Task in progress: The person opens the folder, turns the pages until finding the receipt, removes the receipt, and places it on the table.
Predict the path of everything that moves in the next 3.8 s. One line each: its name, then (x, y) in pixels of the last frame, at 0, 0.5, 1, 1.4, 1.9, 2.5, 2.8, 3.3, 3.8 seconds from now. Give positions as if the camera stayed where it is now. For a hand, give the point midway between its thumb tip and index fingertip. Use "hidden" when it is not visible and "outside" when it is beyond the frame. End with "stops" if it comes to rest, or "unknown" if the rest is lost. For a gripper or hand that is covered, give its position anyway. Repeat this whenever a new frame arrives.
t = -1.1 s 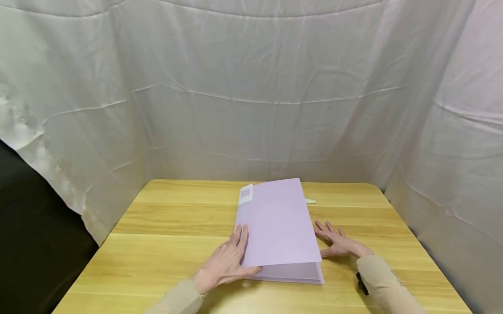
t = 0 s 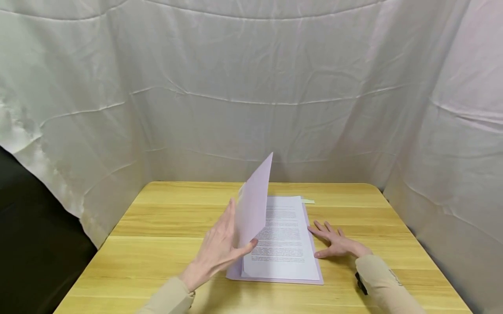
lilac plastic folder: (259, 227) (250, 232) (242, 231) (240, 231) (237, 231) stops
left hand: (246, 219) (231, 206) (214, 204) (203, 203) (190, 204) (188, 214) (196, 218) (217, 222) (230, 226)

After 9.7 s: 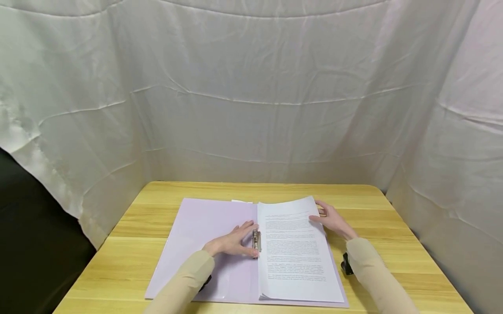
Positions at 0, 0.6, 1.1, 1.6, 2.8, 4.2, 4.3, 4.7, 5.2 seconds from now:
white page full of text: (295, 249) (295, 247) (295, 245) (289, 242) (273, 240) (249, 240) (247, 240) (237, 244) (233, 247)
left hand: (259, 238) (249, 231) unknown
right hand: (310, 209) (311, 211) (313, 206) (308, 201) (282, 211) (288, 218) (289, 217) (293, 217) (299, 216)

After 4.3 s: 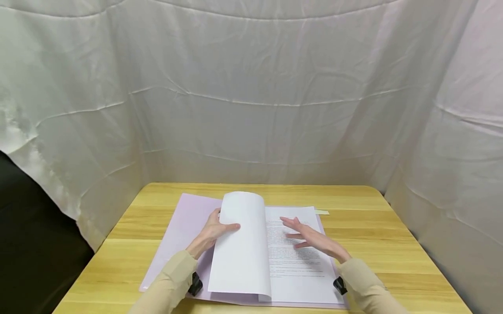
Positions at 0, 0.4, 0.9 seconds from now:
white page full of text: (246, 242) (237, 245) (232, 249)
left hand: (234, 219) (224, 221) (220, 221)

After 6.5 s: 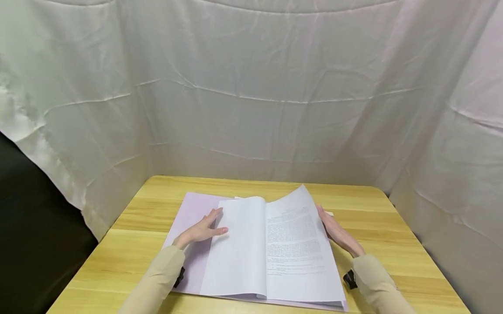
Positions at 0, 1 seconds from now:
white page mostly filled with text: (299, 246) (286, 244)
left hand: (226, 218) (245, 216)
right hand: (314, 205) (296, 209)

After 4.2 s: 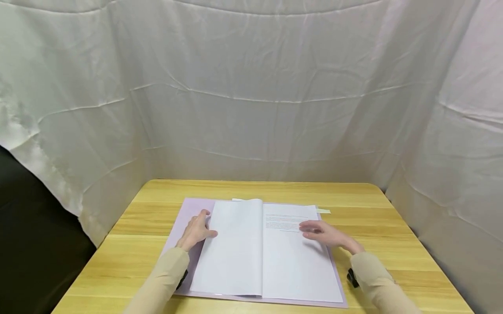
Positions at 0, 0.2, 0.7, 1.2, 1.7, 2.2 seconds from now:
left hand: (214, 223) (217, 224) (222, 227) stops
right hand: (303, 229) (305, 223) (309, 212) (309, 206) (311, 203) (310, 200)

